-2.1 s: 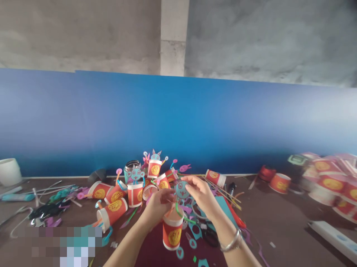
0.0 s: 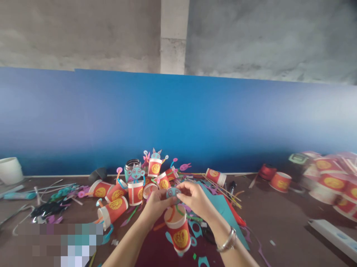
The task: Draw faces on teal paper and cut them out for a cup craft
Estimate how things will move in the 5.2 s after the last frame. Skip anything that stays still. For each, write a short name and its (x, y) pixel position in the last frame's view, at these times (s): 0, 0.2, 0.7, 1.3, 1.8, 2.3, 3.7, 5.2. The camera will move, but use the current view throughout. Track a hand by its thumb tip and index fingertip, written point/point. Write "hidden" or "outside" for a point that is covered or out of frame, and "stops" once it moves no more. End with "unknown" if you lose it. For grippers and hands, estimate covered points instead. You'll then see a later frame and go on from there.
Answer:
red paper cup puppet with teal face and straw arms: (177, 225) (177, 223) (169, 218) (168, 213) (164, 223) (173, 219) (167, 211) (163, 204)
thin white tape roll: (203, 205) (203, 205) (203, 205) (203, 205) hidden hidden hidden (193, 192)
left hand: (180, 199)/(179, 198) (179, 198)/(177, 199) (171, 196)/(168, 199) (169, 197)/(169, 194) (171, 200)/(173, 193) (167, 201)/(174, 190) (167, 197)/(170, 189) (184, 194)/(188, 189)
right hand: (178, 195)/(175, 193) (177, 194)/(173, 192) (183, 185)/(177, 186) (193, 234)/(188, 231) (193, 203)/(191, 203) (180, 194)/(177, 194) (187, 183)/(184, 182) (195, 198)/(195, 201)

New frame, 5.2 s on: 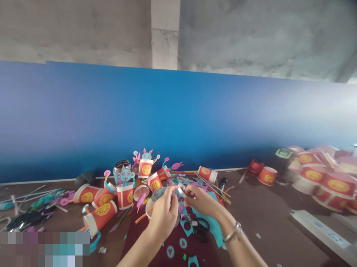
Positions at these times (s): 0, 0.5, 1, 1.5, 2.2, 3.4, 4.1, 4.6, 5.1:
thin white tape roll: (184, 193) (183, 188) (182, 188) (182, 187) (181, 188) (179, 189) (182, 190) (191, 202) (188, 198)
left hand: (174, 196)/(179, 189) (178, 197)/(181, 190) (179, 199)/(183, 194) (180, 200)/(182, 190) (178, 197)/(179, 191) (177, 194)/(179, 196) (174, 192)/(175, 195) unknown
right hand: (186, 198)/(186, 200) (184, 192)/(186, 196) (184, 193)/(186, 196) (184, 192)/(186, 196) (182, 194)/(185, 197) (182, 193)/(186, 200) (183, 188)/(187, 195) (181, 186)/(178, 191) (185, 184)/(186, 190)

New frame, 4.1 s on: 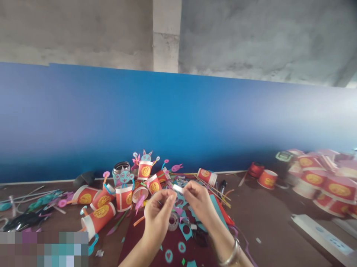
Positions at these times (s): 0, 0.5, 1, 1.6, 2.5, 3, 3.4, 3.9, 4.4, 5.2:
thin white tape roll: (181, 192) (190, 204) (187, 201) hidden hidden hidden (187, 207) hidden hidden (187, 206)
right hand: (182, 191)/(186, 198) (180, 189)/(177, 193) (184, 186)/(185, 193) (175, 202)/(174, 205) (174, 199)/(169, 199) (174, 197)/(174, 205) (177, 191)/(178, 201) (177, 194)/(176, 202) (177, 193)/(176, 202) (182, 192)/(182, 204)

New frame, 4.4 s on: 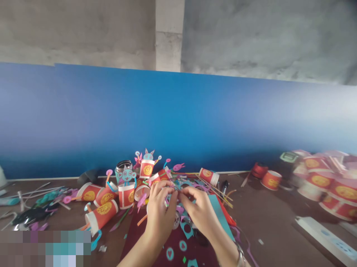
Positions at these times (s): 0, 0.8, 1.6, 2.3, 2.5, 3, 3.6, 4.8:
thin white tape roll: hidden (189, 205) (184, 197) stops
left hand: (174, 192)/(176, 196) (170, 187)/(171, 192) (156, 195)/(156, 192) (157, 195)/(160, 197) (158, 195)/(160, 197) (163, 191)/(163, 188) (164, 184)/(164, 190) (149, 174)/(149, 175)
right hand: (179, 192)/(178, 201) (184, 191)/(184, 203) (168, 181)/(166, 183) (161, 186)/(159, 188) (161, 185)/(159, 188) (163, 183)/(161, 185) (193, 187)/(191, 194) unknown

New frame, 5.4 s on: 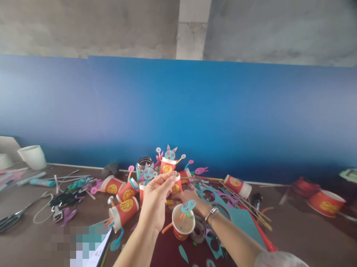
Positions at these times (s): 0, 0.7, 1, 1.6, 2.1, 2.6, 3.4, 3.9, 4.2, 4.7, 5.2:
red paper cup puppet with teal face and straw arms: (184, 221) (184, 221) (184, 221) (184, 221) (184, 221) (185, 225) (185, 228) (186, 238) (187, 236) (179, 226) (177, 225)
yellow glue stick: hidden (185, 183) (212, 187) (212, 203) (209, 203) hidden hidden hidden hidden hidden hidden
left hand: (177, 176)/(175, 176) (180, 178)/(177, 183) (187, 182)/(186, 188) (190, 188)/(190, 195) (188, 189)/(188, 194) (189, 191)/(192, 193) (184, 203)/(184, 180) (186, 205)/(184, 182) (187, 208)/(186, 184) (170, 192)/(173, 179) (170, 190)/(172, 179)
right hand: (176, 205)/(177, 206) (185, 186)/(183, 190) (207, 187)/(207, 185) (203, 203)/(202, 199) (212, 204)/(207, 199) (192, 194)/(192, 188) (190, 193)/(187, 195) (190, 196)/(187, 197) (191, 202)/(186, 193) (198, 191)/(192, 188) (204, 204)/(198, 202)

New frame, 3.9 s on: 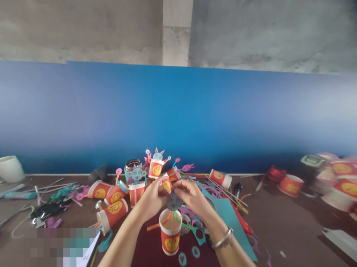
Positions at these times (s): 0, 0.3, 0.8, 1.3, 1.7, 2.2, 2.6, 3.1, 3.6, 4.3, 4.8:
red paper cup puppet with teal face and straw arms: (171, 228) (172, 226) (167, 220) (166, 219) (166, 221) (162, 195) stops
leaf-shaped teal paper cutout: (171, 245) (171, 245) (171, 245) (171, 245) (171, 245) (171, 245) (171, 245) (174, 247) (178, 249) (189, 205) (190, 204)
left hand: (171, 199)/(170, 178) (172, 201)/(172, 181) (158, 190)/(160, 177) (158, 188)/(160, 177) (164, 186)/(167, 176) (185, 205)/(189, 203) (179, 199)/(182, 197) (159, 180)/(163, 181) (170, 192)/(176, 190) (186, 211)/(194, 209) (180, 202)/(192, 203)
right hand: (174, 191)/(172, 191) (175, 196)/(171, 188) (182, 185)/(177, 183) (188, 197)/(183, 196) (207, 221)/(202, 224) (202, 224)/(197, 223) (180, 248)/(180, 249) (174, 257)/(171, 260) (187, 246)/(184, 247) (196, 203)/(195, 212) (202, 228)/(196, 226)

